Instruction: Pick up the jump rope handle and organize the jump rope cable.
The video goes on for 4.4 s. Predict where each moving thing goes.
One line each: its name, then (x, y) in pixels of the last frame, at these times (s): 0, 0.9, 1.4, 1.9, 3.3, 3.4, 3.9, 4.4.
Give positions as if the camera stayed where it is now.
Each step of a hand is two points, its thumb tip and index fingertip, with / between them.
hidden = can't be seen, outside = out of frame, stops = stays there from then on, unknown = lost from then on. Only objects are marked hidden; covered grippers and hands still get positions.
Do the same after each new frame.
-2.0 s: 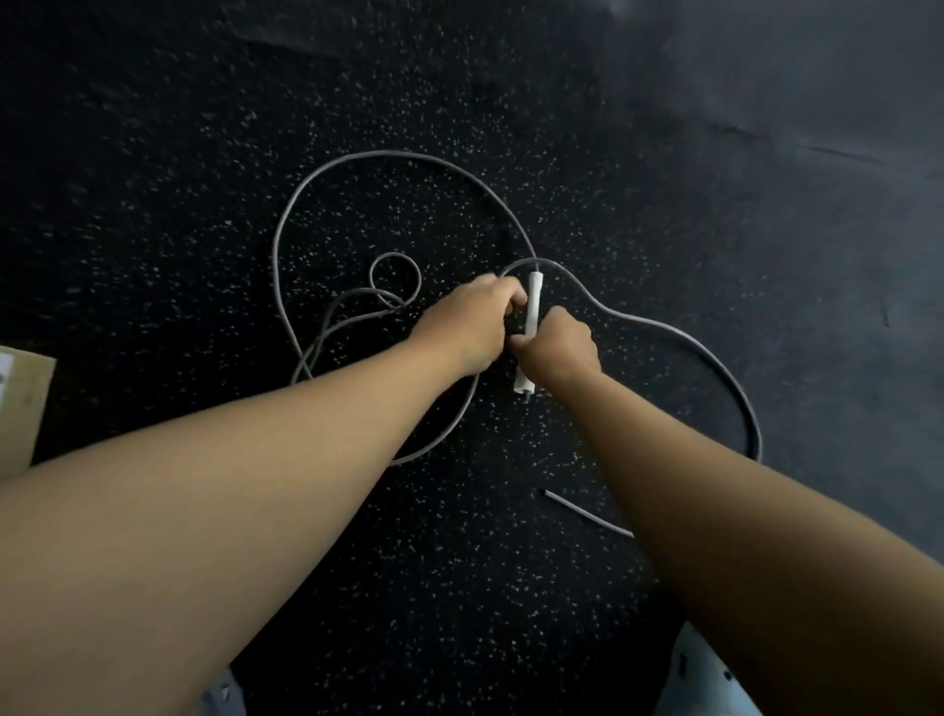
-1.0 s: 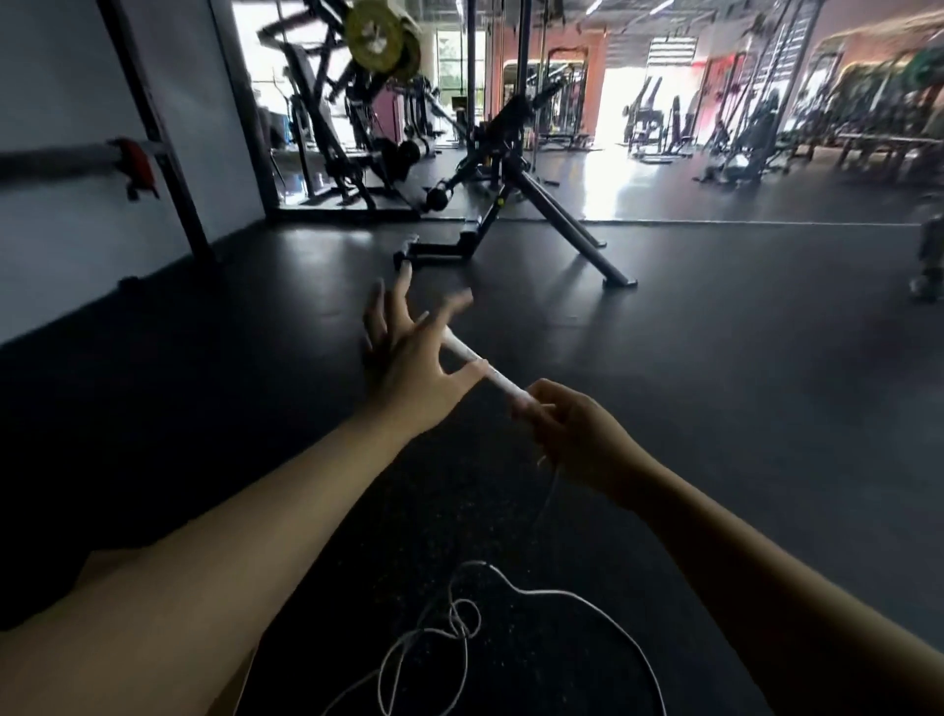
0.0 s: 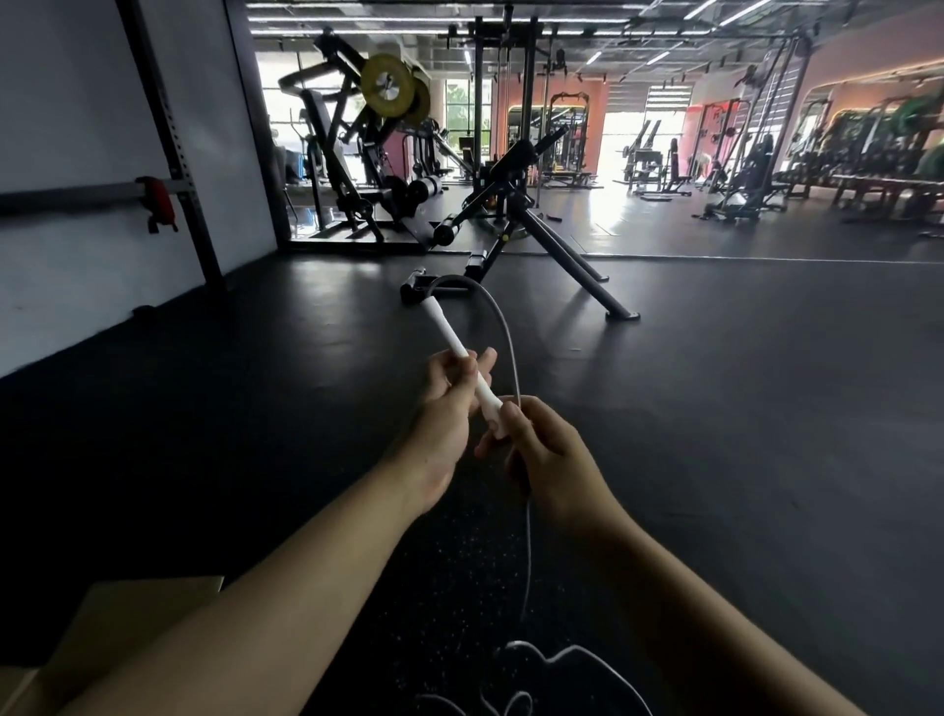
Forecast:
gray jump rope with white handle: (475, 376) (468, 355) (475, 290) (486, 338) (462, 312) (456, 312) (437, 373) (513, 355)
left hand: (479, 360)/(483, 358) (499, 288)/(505, 300) (439, 232)/(468, 250) (500, 306)/(484, 321) (432, 257)/(459, 272) (438, 268)/(452, 282) (529, 382)/(523, 311) (559, 290)/(540, 297)
right hand: (508, 406)/(486, 420) (572, 345)/(539, 373) (516, 358)/(508, 370) (499, 345)/(502, 361) (514, 313)/(494, 324) (515, 309)/(501, 331) (492, 305)/(509, 326) (613, 259)/(573, 334)

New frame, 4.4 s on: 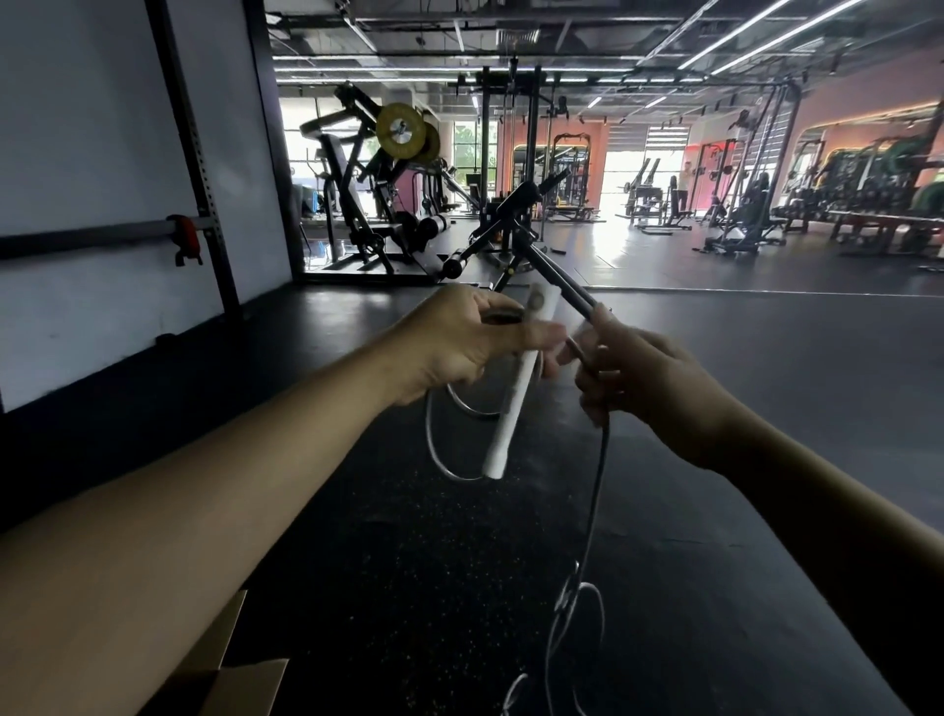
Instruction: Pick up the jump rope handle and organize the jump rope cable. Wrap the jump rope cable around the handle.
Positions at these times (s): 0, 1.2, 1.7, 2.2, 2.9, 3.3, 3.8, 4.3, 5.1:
gray jump rope with white handle: (519, 384) (498, 389) (510, 307) (520, 337) (506, 369) (516, 324) (524, 280) (506, 299) (489, 254)
left hand: (554, 335)/(540, 339) (566, 347)/(534, 355) (512, 244)/(510, 290) (488, 273)/(524, 298) (556, 387)/(552, 330) (562, 289)/(553, 289) (498, 210)/(521, 247) (496, 251)/(479, 232) (526, 224)/(511, 251)
right hand: (594, 312)/(567, 368) (526, 298)/(538, 363) (627, 291)/(563, 369) (556, 323)/(525, 356) (530, 329)/(557, 334) (631, 241)/(584, 324) (578, 268)/(519, 324) (542, 284)/(550, 350) (637, 230)/(615, 356)

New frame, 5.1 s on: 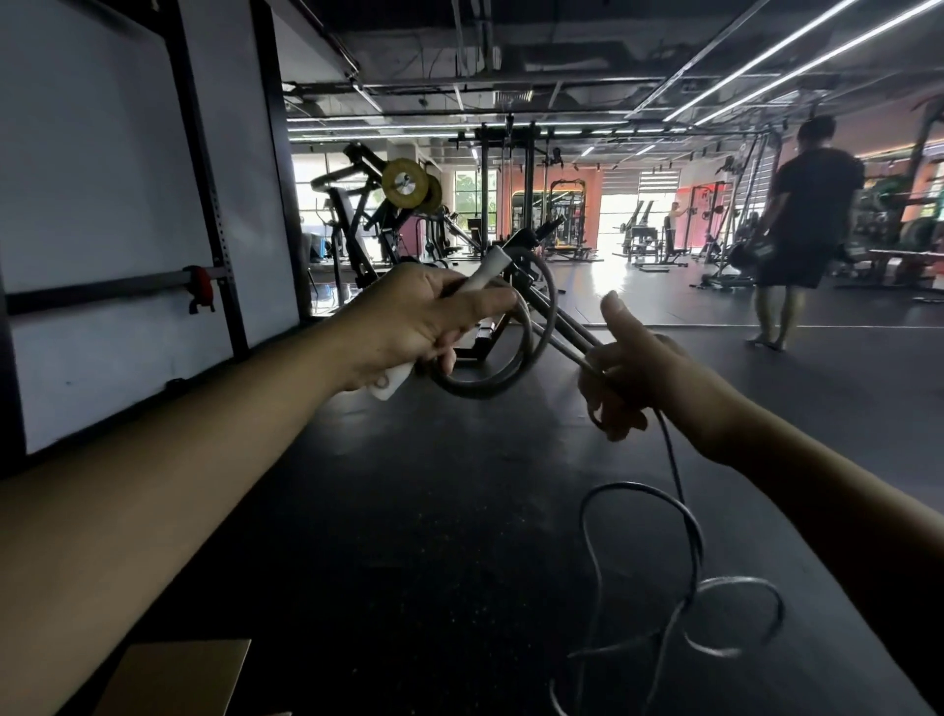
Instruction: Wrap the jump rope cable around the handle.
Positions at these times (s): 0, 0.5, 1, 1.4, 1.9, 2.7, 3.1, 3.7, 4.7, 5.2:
gray jump rope with white handle: (479, 322) (500, 322) (491, 357) (476, 375) (503, 383) (500, 414) (486, 477) (503, 373) (494, 417) (496, 471)
left hand: (509, 297)/(499, 316) (465, 272)/(489, 313) (475, 296)/(489, 329) (507, 408)/(528, 323) (534, 375)/(529, 350) (488, 383)/(493, 401) (521, 473)/(504, 445) (492, 313)/(490, 360) (496, 376)/(492, 376) (544, 497)/(543, 432)
right hand: (601, 303)/(592, 407) (537, 333)/(507, 359) (519, 349)/(521, 368) (497, 359)/(497, 366) (580, 293)/(539, 367) (526, 400)/(516, 443) (503, 411)/(484, 445) (605, 378)/(543, 442) (526, 415)/(525, 437) (519, 439)/(517, 446)

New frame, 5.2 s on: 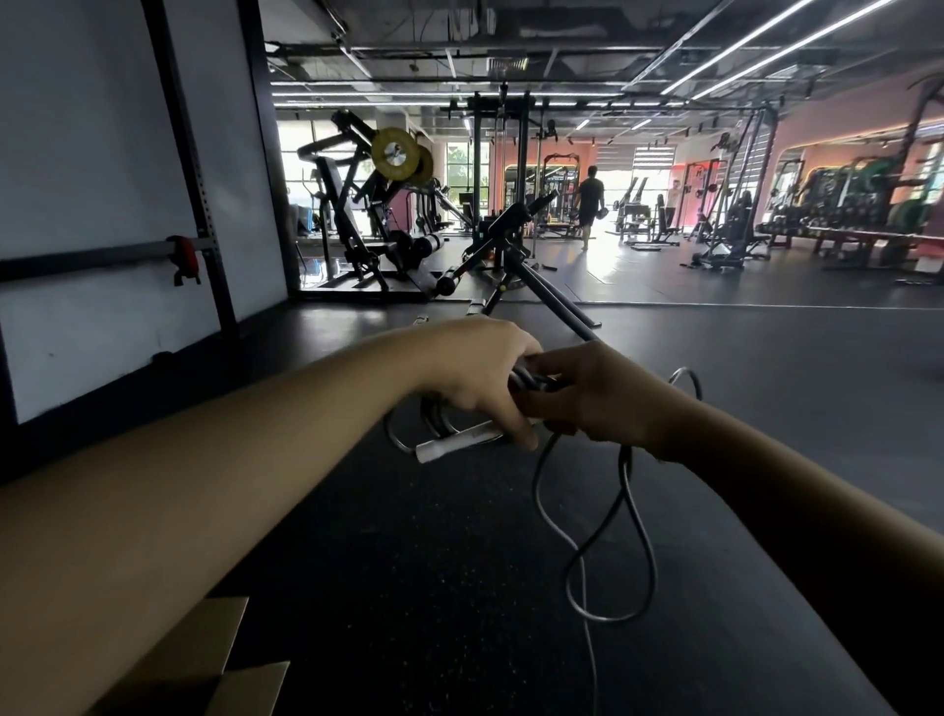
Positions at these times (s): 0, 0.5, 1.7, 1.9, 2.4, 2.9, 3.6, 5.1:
gray jump rope with white handle: (487, 425) (470, 380) (507, 401) (515, 413) (469, 319) (515, 330) (508, 373) (510, 317)
left hand: (532, 449)/(532, 391) (509, 364)/(506, 350) (545, 411)/(551, 331) (558, 407)/(534, 395) (498, 281)/(475, 311) (480, 276)/(523, 307) (537, 406)/(551, 299) (469, 291)/(466, 283)
right hand: (509, 395)/(507, 402) (576, 407)/(587, 432) (528, 338)/(546, 387) (535, 350)/(547, 412) (634, 345)/(609, 425) (544, 330)/(518, 343) (530, 357)/(538, 365) (543, 287)/(540, 343)

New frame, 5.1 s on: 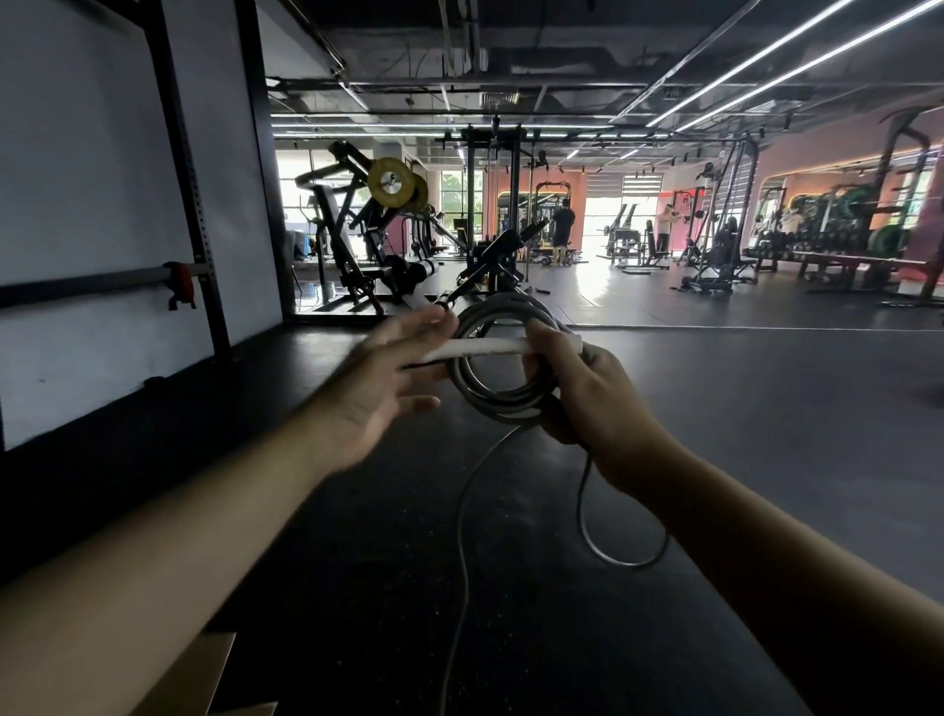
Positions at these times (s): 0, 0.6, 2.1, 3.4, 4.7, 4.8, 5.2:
gray jump rope with white handle: (499, 351) (490, 403) (483, 327) (464, 390) (511, 393) (516, 398) (513, 426)
left hand: (458, 327)/(456, 317) (523, 412)/(499, 396) (462, 293)/(503, 310) (511, 389)/(504, 360) (515, 379)/(508, 265) (522, 444)/(554, 303) (545, 425)/(515, 399)
right hand: (529, 323)/(528, 375) (531, 329)/(520, 411) (506, 329)/(499, 358) (588, 381)/(553, 390) (507, 370)/(541, 389) (502, 376)/(522, 378) (519, 381)/(543, 403)

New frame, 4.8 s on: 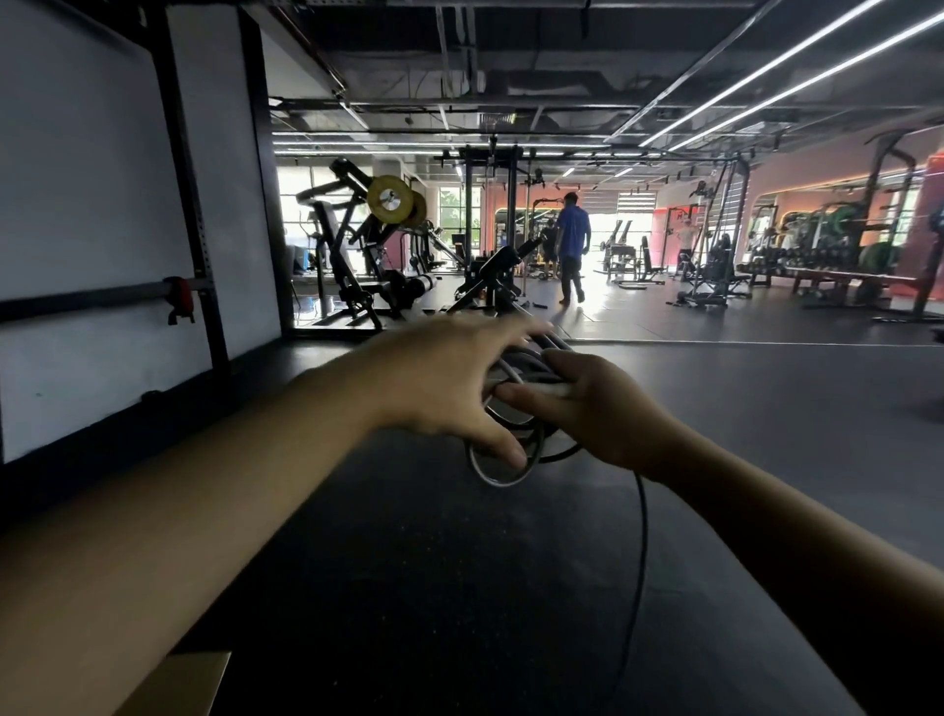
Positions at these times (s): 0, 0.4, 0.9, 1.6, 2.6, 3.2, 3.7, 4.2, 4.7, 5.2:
gray jump rope with white handle: (513, 416) (511, 443) (520, 345) (503, 342) (512, 397) (533, 286) (538, 313) (505, 411) (526, 414) (527, 318)
left hand: (519, 461)/(550, 325) (542, 443)/(512, 418) (513, 310)/(514, 338) (493, 326)/(509, 350) (551, 379)/(543, 366) (503, 254)/(517, 304) (529, 321)/(505, 331) (523, 406)/(547, 339) (549, 360)/(518, 398) (483, 283)/(517, 332)
right hand: (501, 395)/(519, 397) (516, 401)/(540, 421) (586, 327)/(518, 358) (519, 362)/(515, 376) (529, 363)/(539, 353) (555, 295)/(531, 312) (539, 345)/(540, 369) (510, 383)/(518, 387) (542, 382)/(543, 370) (589, 300)/(529, 325)

